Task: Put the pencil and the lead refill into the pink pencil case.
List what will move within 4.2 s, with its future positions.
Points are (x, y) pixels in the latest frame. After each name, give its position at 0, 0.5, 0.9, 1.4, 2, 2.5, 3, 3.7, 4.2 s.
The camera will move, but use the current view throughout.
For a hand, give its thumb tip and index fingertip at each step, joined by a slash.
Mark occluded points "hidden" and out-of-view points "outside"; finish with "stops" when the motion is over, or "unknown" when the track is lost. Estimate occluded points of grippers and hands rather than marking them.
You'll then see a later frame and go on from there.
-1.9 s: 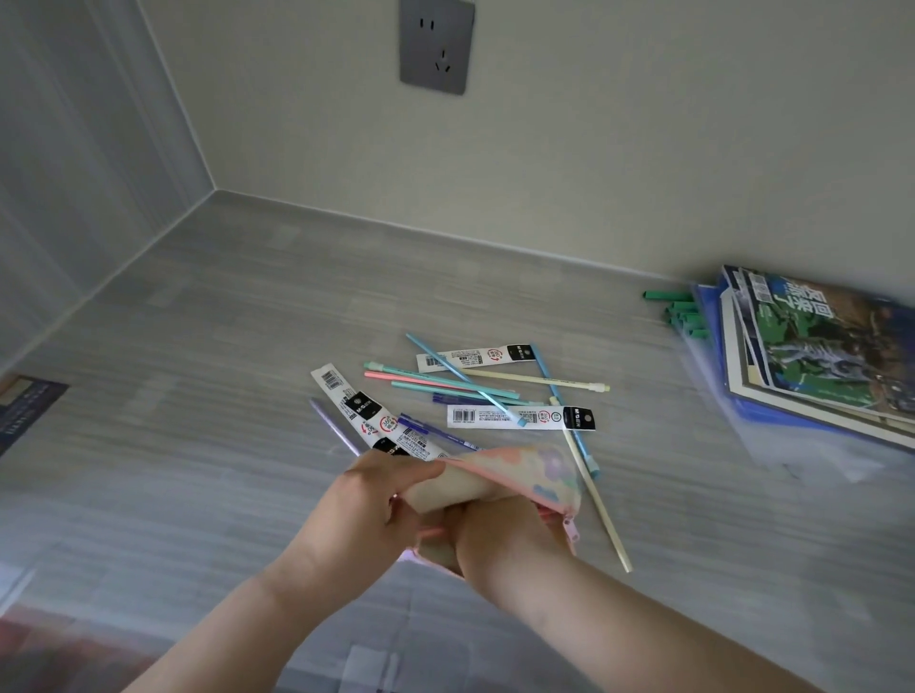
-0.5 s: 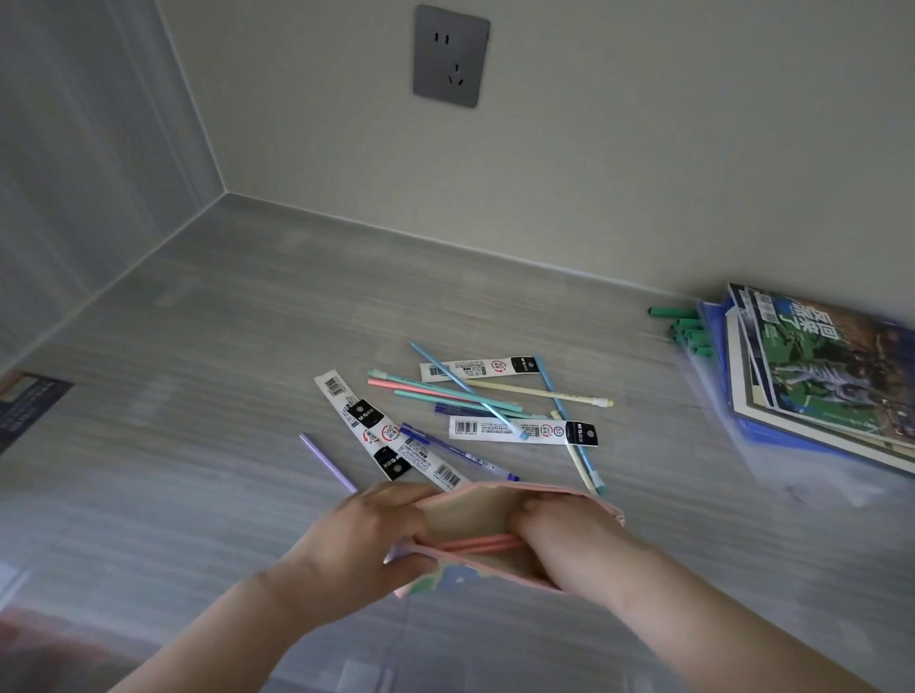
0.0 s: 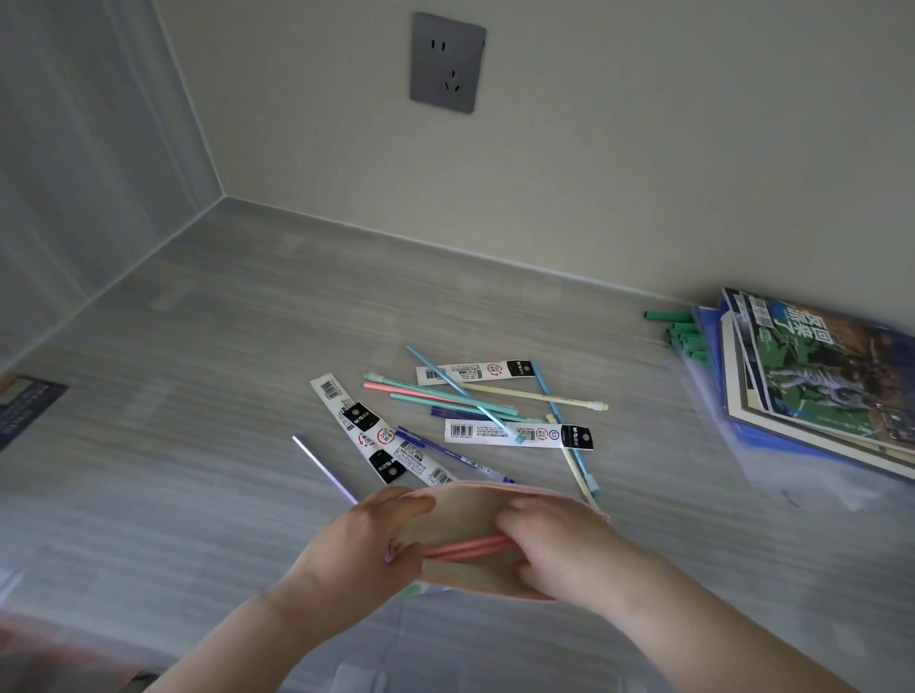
pink pencil case: (479, 537) (436, 524) (426, 508) (425, 507) (436, 521) (448, 537) (457, 537) (460, 524) (457, 521)
pair of pink pencils: (469, 547) (442, 523) stops
teal pencil: (439, 394) (434, 393) (447, 383) (460, 367) (500, 477) (439, 535) (467, 538) stops
bunch of pink, blue and teal pencils: (449, 399) (449, 399) (449, 399) (449, 399) (449, 399) (449, 399) (449, 399) (451, 398) (465, 388)
left hand: (418, 529)/(441, 484) (344, 527)/(377, 458) (337, 512)/(365, 460) (337, 511)/(365, 459) (359, 535)/(400, 469) (377, 557)/(410, 491) (379, 544)/(403, 479) (371, 528)/(401, 463) (374, 512)/(398, 454)
right hand: (509, 542)/(492, 528) (462, 404)/(470, 373) (456, 384)/(455, 385) (472, 376)/(437, 351) (474, 479)/(468, 507) (459, 525)/(451, 521) (473, 464)/(476, 478) (472, 399)/(472, 400) (479, 395)/(478, 394)

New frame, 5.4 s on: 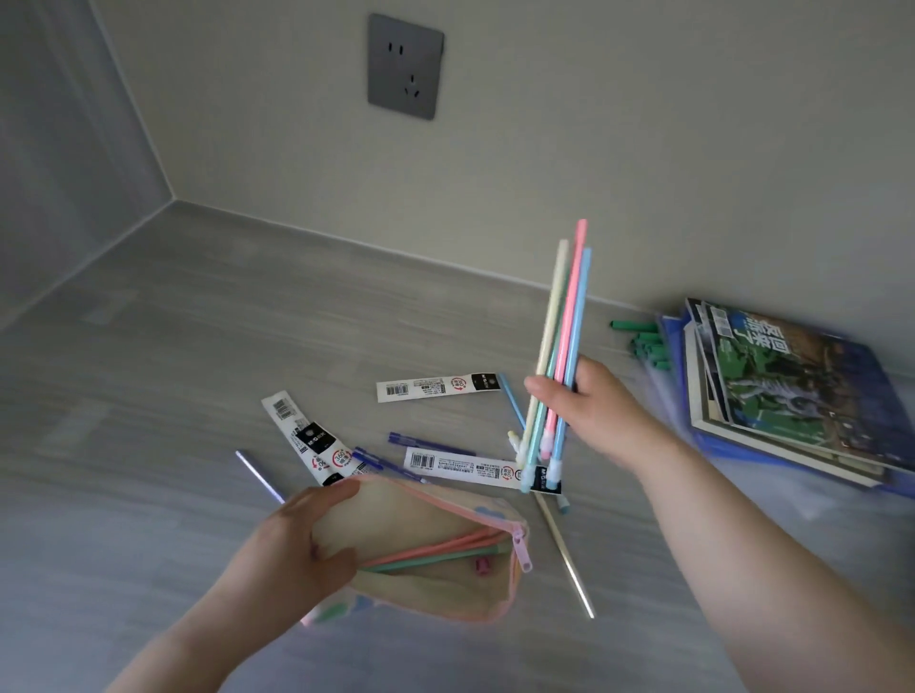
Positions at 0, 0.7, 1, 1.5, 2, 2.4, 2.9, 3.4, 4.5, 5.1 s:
pink pencil case: (417, 549) (422, 581) (424, 578) (426, 577) (445, 562) (442, 580) (456, 571) (470, 561) (463, 580) (447, 570)
bunch of pink, blue and teal pencils: (563, 357) (431, 539) (436, 534) (463, 542) (420, 569) (435, 572) (394, 580) (385, 591) (405, 590) (456, 556)
pale yellow pencil: (545, 357) (403, 551) (404, 544) (421, 546) (406, 567) (393, 585) hidden hidden hidden (456, 551)
left hand: (342, 551)/(359, 480) (333, 579)/(361, 520) (365, 564)/(369, 539) (351, 572)/(386, 567) (371, 570)/(397, 519) (376, 588)/(412, 523) (399, 586)/(404, 549) (365, 592)/(392, 564) (351, 575)/(402, 543) (357, 555)/(393, 518)
right hand: (518, 377)/(546, 390) (455, 516)/(435, 492) (458, 520)/(432, 498) (492, 520)/(475, 510) (431, 545)/(421, 536) (470, 549)/(468, 551) (387, 569)/(379, 551) (404, 568)/(402, 569) (427, 559)/(415, 546) (547, 532)/(530, 518)

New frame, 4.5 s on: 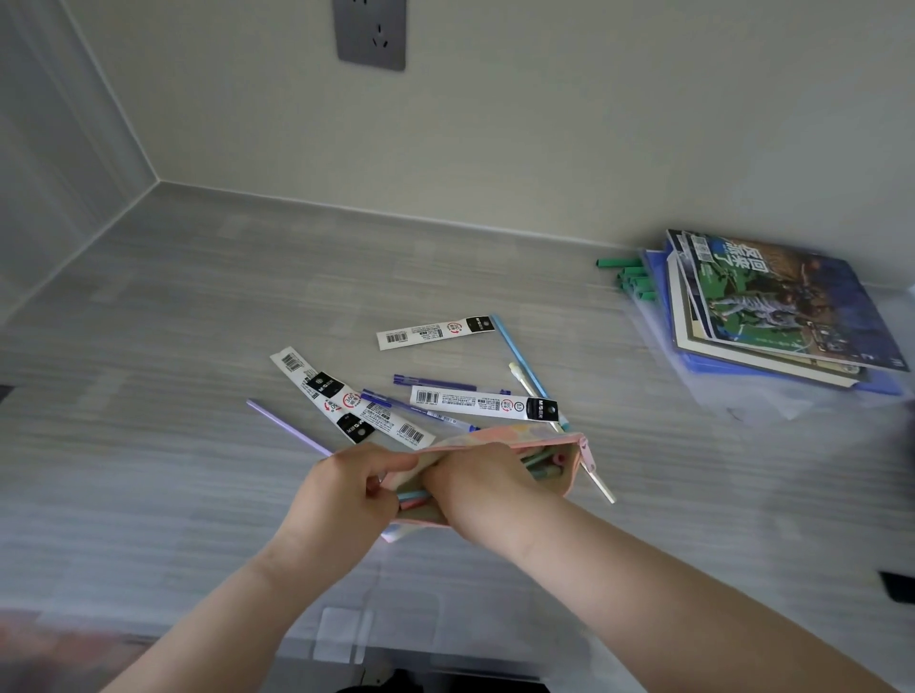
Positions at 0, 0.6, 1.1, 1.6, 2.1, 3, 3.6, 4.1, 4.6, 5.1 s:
pink pencil case: (472, 479) (457, 472) (464, 460) (463, 451) (487, 445) (482, 454) (476, 451) (481, 449) (442, 447) (454, 449)
bunch of pink, blue and teal pencils: (422, 497) (465, 470) (470, 459) (470, 452) (493, 450) (484, 461) (506, 441) (515, 436) (451, 454) (451, 454)
pale yellow pencil: hidden (465, 464) (466, 454) hidden hidden (480, 451) hidden hidden hidden (457, 430)
left hand: (372, 482)/(414, 453) (375, 465)/(404, 434) (401, 464)/(420, 431) (398, 470)/(419, 428) (439, 471)/(454, 423) (417, 468)/(436, 422) (407, 476)/(431, 419) (396, 472)/(424, 419) (377, 457)/(395, 401) (380, 447)/(394, 413)
right hand: (438, 469)/(427, 463) (546, 440)/(530, 434) (539, 408)/(522, 410) (538, 400)/(520, 396) (543, 399)/(538, 395) (514, 438)/(512, 437) (419, 501)/(398, 477) (433, 478)/(414, 437) (460, 423)/(454, 420) (570, 439)/(573, 407)

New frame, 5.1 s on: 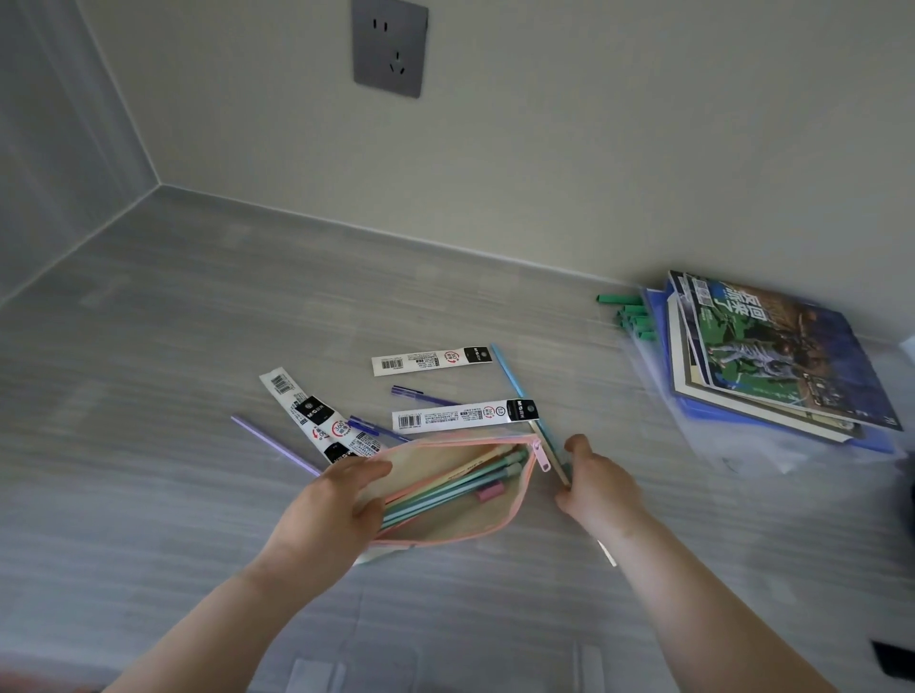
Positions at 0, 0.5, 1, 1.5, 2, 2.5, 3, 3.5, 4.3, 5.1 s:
pink pencil case: (446, 492) (442, 491) (442, 495) (436, 491) (309, 513) (156, 505) (151, 516) (339, 495) (367, 522) (368, 516)
pale yellow pencil: (569, 486) (592, 462) (564, 383) (529, 381) (516, 368) (304, 424) (333, 466) (577, 343) (377, 512) (331, 540)
light blue pencil: (529, 407) (529, 407) (529, 407) (501, 387) (519, 409) (244, 434) (286, 473) (402, 386) (341, 514) (281, 547)
lavender pencil: (303, 463) (303, 463) (303, 463) (303, 463) (303, 463) (303, 463) (340, 486) (579, 307) (373, 494) (319, 528)
left hand: (368, 486)/(385, 448) (364, 487)/(384, 456) (365, 500)/(380, 458) (382, 499)/(388, 429) (254, 571)/(264, 473) (105, 577)/(68, 480) (91, 585)/(60, 489) (288, 530)/(294, 456) (313, 548)/(331, 461) (321, 541)/(335, 455)
right hand: (565, 483)/(569, 449) (605, 456)/(577, 439) (568, 387)/(571, 392) (498, 395)/(522, 404) (507, 387)/(523, 387) (310, 436)/(313, 450) (335, 494)/(339, 486) (506, 322)/(487, 347) (408, 479)/(386, 464) (343, 505)/(330, 505)

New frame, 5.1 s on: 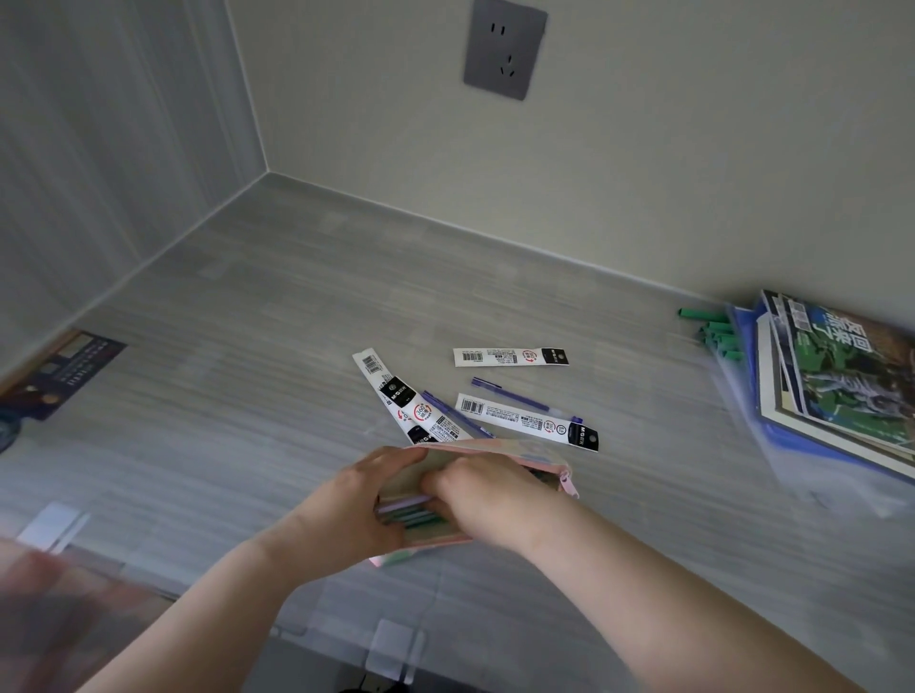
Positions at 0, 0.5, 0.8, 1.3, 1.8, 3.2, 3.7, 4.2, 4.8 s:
pink pencil case: (457, 497) (471, 486) (476, 487) (433, 510) (432, 504) (418, 492) (422, 495) (400, 510) (393, 505)
pale yellow pencil: (422, 514) (437, 517) (446, 519) (461, 522) (461, 522) hidden hidden hidden hidden
lavender pencil: (410, 502) (421, 500) (427, 499) (436, 498) (436, 498) hidden hidden hidden hidden
dark blue pen: (460, 419) (460, 419) (460, 419) (465, 425) (512, 396) (426, 490) (419, 513) stops
dark blue pen: (525, 400) (525, 400) (525, 400) (525, 400) (515, 396) (427, 493) (431, 490) hidden hidden
white and black refill packet: (427, 416) (427, 416) (427, 416) (427, 416) (427, 416) (427, 416) (427, 416) (422, 420) (386, 398)
left hand: (414, 514)/(429, 435) (412, 507)/(443, 428) (404, 492)/(434, 431) (350, 520)/(390, 443) (358, 497)/(390, 436) (391, 457)/(385, 439) (333, 498)/(360, 449) (297, 489)/(336, 446) (293, 485)/(325, 443)
right hand: (434, 483)/(418, 482) (448, 476)/(433, 457) (443, 499)/(439, 502) (494, 430)/(490, 423) (532, 404)/(532, 404) (480, 466)/(465, 465) (464, 405)/(459, 406) (445, 428)/(449, 425) (407, 389)/(369, 378)

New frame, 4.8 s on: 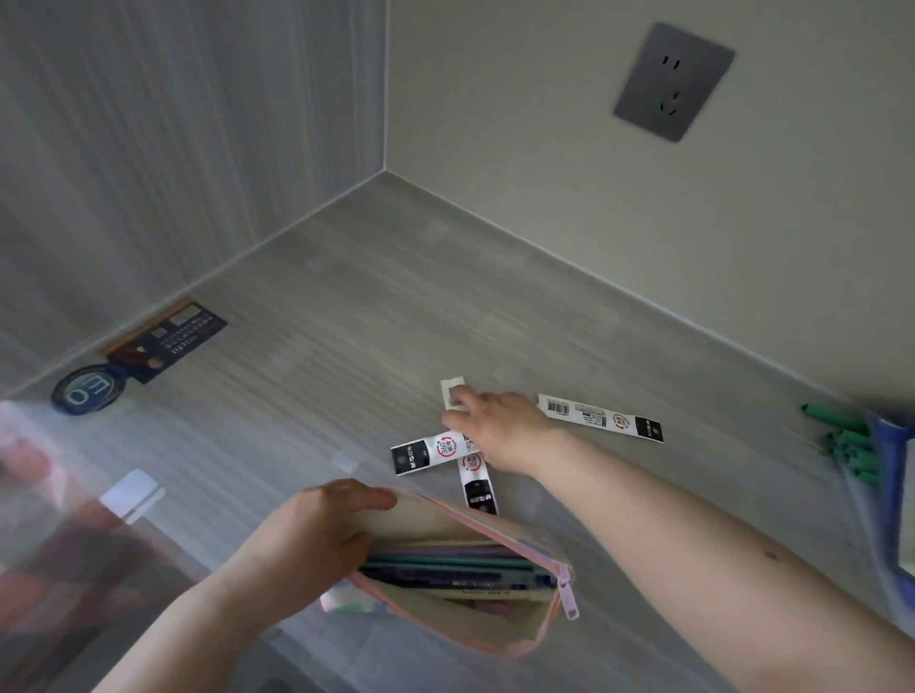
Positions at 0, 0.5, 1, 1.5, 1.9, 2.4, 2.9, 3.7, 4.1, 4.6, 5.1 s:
pink pencil case: (455, 572) (451, 569) (486, 569) (495, 572) (487, 559) (492, 560) (503, 546) (508, 561) (522, 571) (540, 574) (521, 564)
white and black refill packet: (465, 443) (528, 409) (643, 507) (712, 475) (726, 471) (728, 453) (646, 382) (682, 443) (693, 456) (907, 572) (656, 548)
white and black refill packet: (469, 446) (521, 410) (613, 493) (676, 464) (687, 465) (692, 453) (617, 390) (649, 447) (657, 456) (725, 503) (582, 518)
white and black refill packet: (628, 533) (628, 533) (632, 517) (689, 511) (737, 530) (742, 458) (654, 380) (694, 465) (705, 462) outside (699, 563)
white and black refill packet: (600, 417) (600, 417) (600, 417) (600, 417) (600, 417) (600, 417) (609, 413) (658, 465) (665, 461) (782, 545) (593, 526)
left hand: (357, 520)/(397, 481) (360, 517)/(399, 485) (406, 516)/(446, 498) (410, 515)/(463, 516) (410, 495)/(448, 499) (414, 494)/(454, 493) (419, 498)/(457, 488) (424, 512)/(474, 494) (448, 519)/(488, 481) (481, 532)/(508, 486) (470, 540)/(513, 479)
right hand: (484, 433)/(446, 410) (524, 412)/(522, 388) (608, 523)/(601, 505) (679, 484)/(671, 468) (662, 478)/(695, 481) (684, 465)/(693, 472) (605, 408)/(637, 410) (636, 461)/(663, 446) (662, 468)/(657, 463) (660, 474)/(670, 485) (552, 504)/(547, 511)

